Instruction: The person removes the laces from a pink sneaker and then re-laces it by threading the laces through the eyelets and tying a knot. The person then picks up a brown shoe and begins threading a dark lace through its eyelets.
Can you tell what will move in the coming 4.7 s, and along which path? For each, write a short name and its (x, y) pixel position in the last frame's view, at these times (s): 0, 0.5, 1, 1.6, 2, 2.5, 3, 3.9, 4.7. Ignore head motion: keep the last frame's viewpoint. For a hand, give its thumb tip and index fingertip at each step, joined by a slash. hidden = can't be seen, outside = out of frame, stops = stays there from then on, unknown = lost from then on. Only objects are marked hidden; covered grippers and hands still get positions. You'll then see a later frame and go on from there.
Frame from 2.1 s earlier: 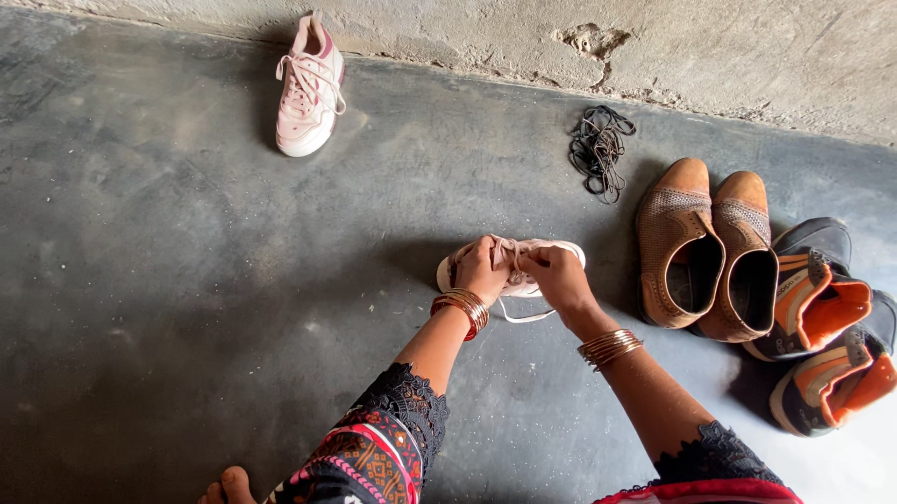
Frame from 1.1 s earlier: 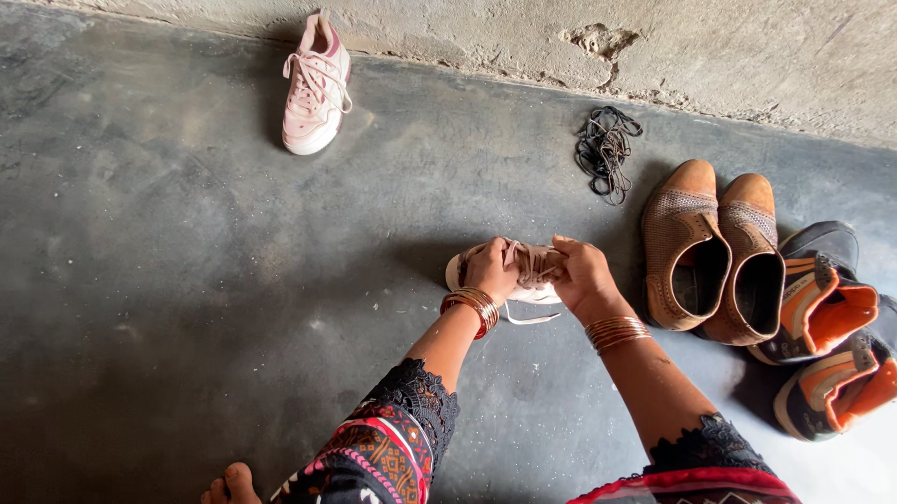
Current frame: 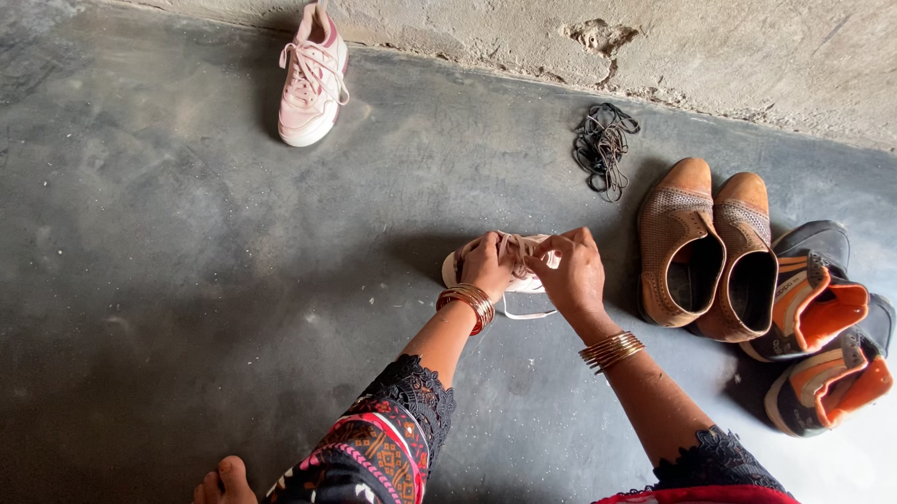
left hand: (510, 253)/(503, 241) (510, 255)/(502, 242) (512, 248)/(502, 240) (509, 247)/(501, 238) (508, 246)/(499, 239) (504, 252)/(497, 240) (499, 238)/(499, 244) (484, 199)/(492, 210) (505, 250)/(494, 236)
right hand: (529, 259)/(542, 251) (531, 257)/(524, 257) (541, 240)/(534, 260) (539, 239)/(537, 243) (529, 256)/(535, 257) (532, 283)/(539, 283) (537, 274)/(540, 267) (515, 286)/(523, 246) (529, 277)/(534, 236)

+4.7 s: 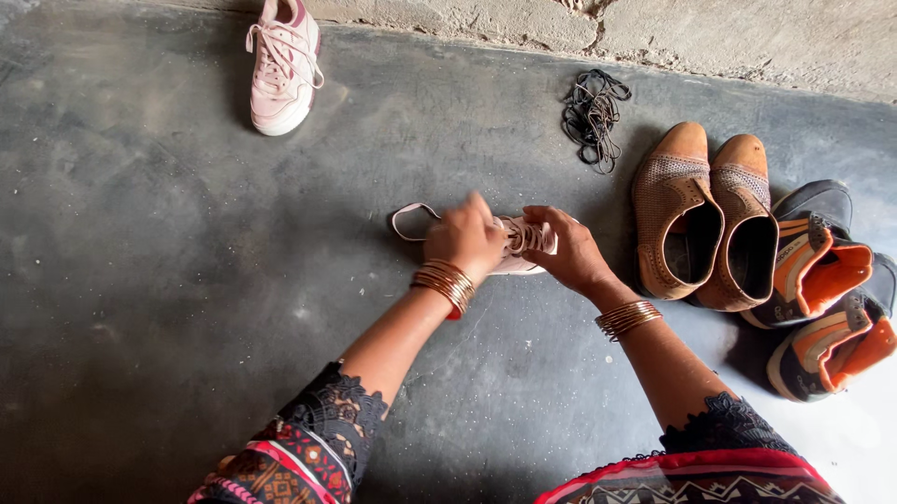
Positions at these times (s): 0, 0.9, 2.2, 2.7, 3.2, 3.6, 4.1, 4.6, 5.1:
pink sneaker: (505, 245) (502, 254) (498, 257) (502, 265) (494, 260) (498, 262) (498, 262) (491, 257) (490, 251)
pale pink shoelace: (512, 235) (514, 239) (505, 258) (501, 259) (498, 255) (500, 258) (500, 257) (491, 250) (489, 250)
left hand: (495, 228)/(483, 214) (513, 255)/(501, 235) (493, 266)/(481, 193) (471, 259)/(478, 190) (483, 243)/(489, 213) (494, 234)/(495, 217) (487, 237)/(482, 216) (469, 231)/(459, 231) (477, 217)/(469, 216)
right hand: (521, 254)/(525, 212) (520, 259)/(530, 232) (529, 249)/(523, 239) (536, 214)/(504, 214) (530, 239)/(506, 213) (518, 235)/(502, 218) (508, 230)/(496, 232) (511, 228)/(499, 227) (499, 225)/(513, 227)

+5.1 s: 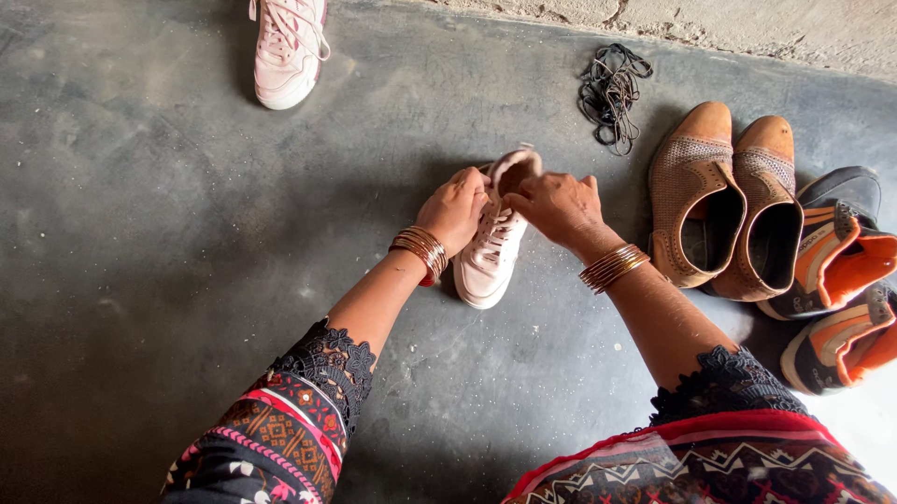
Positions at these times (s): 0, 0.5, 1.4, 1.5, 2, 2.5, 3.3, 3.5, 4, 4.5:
pink sneaker: (498, 228) (499, 237) (493, 241) (493, 247) (496, 251) (496, 250) (506, 237) (506, 239) (517, 243) (519, 212)
pale pink shoelace: (496, 227) (497, 234) (491, 241) (493, 246) (498, 247) (499, 242) (519, 228) (518, 230) (524, 229) (526, 202)
left hand: (485, 192)/(477, 191) (491, 193)/(474, 195) (480, 222)/(500, 198) (482, 226)/(491, 203) (497, 227)/(489, 215) (500, 226)/(496, 226) (508, 213)/(500, 214) (511, 217)/(497, 217) (505, 213)/(497, 214) (505, 201)/(498, 209)
right hand: (507, 201)/(522, 203) (515, 212)/(517, 214) (511, 237)/(509, 212) (514, 237)/(511, 212) (512, 236)/(506, 213) (511, 229)/(504, 208) (560, 198)/(572, 197) (560, 200)/(572, 201) (558, 198)/(567, 199) (559, 195)/(554, 202)

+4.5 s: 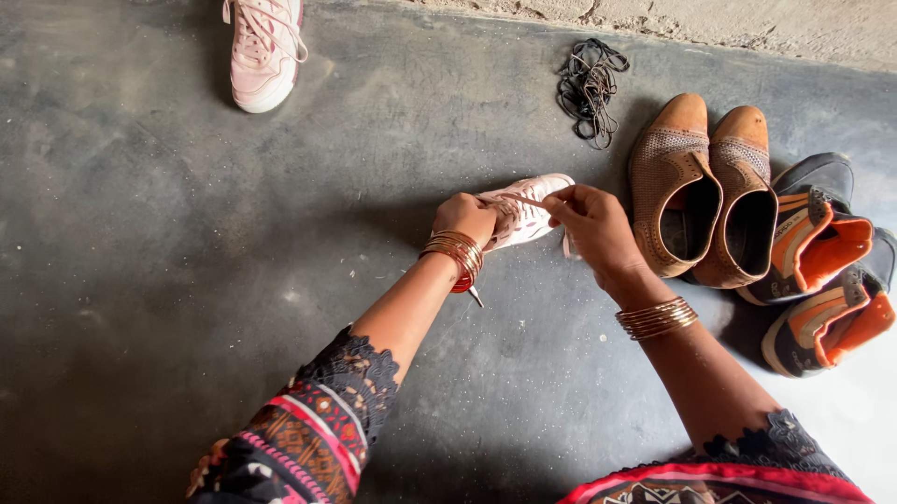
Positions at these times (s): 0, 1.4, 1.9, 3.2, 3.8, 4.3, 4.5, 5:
pink sneaker: (509, 217) (509, 220) (510, 219) (493, 229) stops
pale pink shoelace: (516, 209) (515, 211) (513, 205) (496, 224) (498, 213) (494, 222) stops
left hand: (494, 207)/(488, 215) (508, 204)/(517, 212) (496, 190)/(504, 205) (509, 180)/(496, 184) (477, 167)/(482, 177) (471, 193)/(474, 180) (482, 193)/(487, 190) (475, 189)/(476, 184)
right hand: (548, 200)/(544, 207) (535, 216)/(539, 215) (544, 205)/(523, 133) (511, 205)/(517, 167) (571, 205)/(576, 213) (551, 223)/(561, 204) (517, 228)/(529, 217) (526, 216)/(537, 216)

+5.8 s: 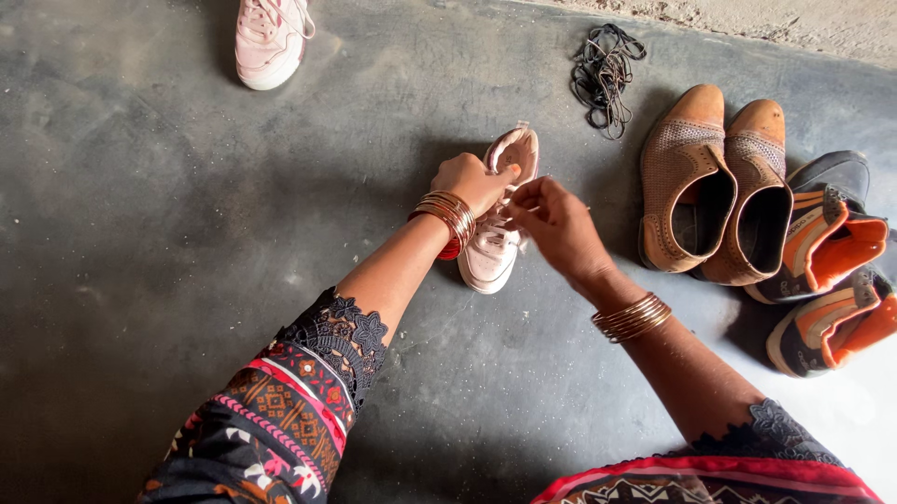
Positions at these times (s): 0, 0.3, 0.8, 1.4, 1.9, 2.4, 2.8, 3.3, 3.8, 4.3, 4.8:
left hand: (516, 176)/(489, 194) (502, 200)/(489, 193) (500, 200)/(504, 188) (499, 191)/(494, 189) (492, 183)/(495, 180) (492, 177)/(491, 171) (502, 179)/(503, 176) (504, 178)/(506, 183) (510, 176)/(508, 182) (508, 177)/(509, 179) (495, 152)/(488, 157)
right hand: (513, 210)/(515, 203) (503, 233)/(503, 219) (500, 210)/(500, 211) (577, 229)/(578, 228) (507, 192)/(518, 174) (516, 191)/(516, 180) (516, 188)/(520, 182) (512, 197)/(524, 190) (527, 205)/(521, 225) (522, 214)/(521, 236) (538, 227)/(538, 252)

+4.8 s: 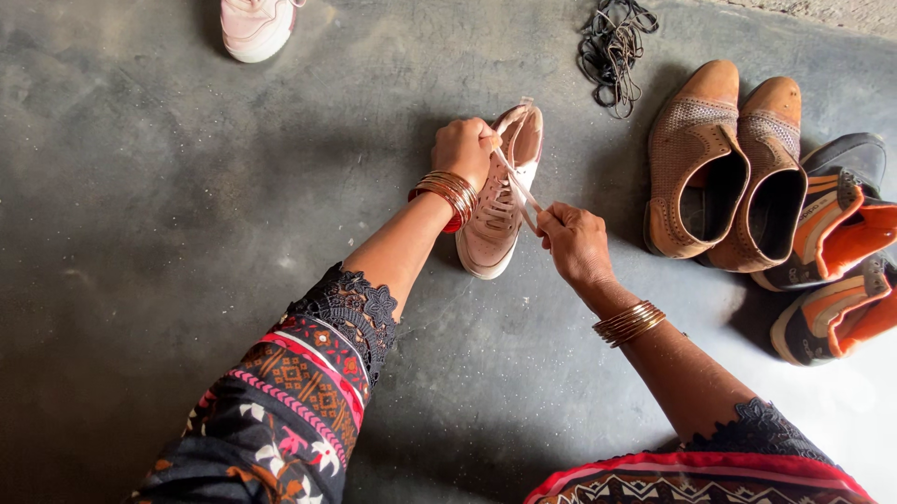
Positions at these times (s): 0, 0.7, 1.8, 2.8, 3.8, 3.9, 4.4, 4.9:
left hand: (497, 134)/(490, 139) (481, 135)/(483, 138) (490, 154)/(484, 151) (523, 161)/(520, 145) (505, 155)/(497, 154) (506, 156)/(499, 155) (506, 160)/(498, 159) (497, 157)/(497, 158)
right hand: (541, 213)/(540, 238) (547, 218)/(545, 247) (507, 182)/(519, 179) (515, 159)/(512, 138) (520, 156)/(507, 151) (523, 153)/(511, 152) (514, 169)/(512, 153) (517, 159)/(520, 136)

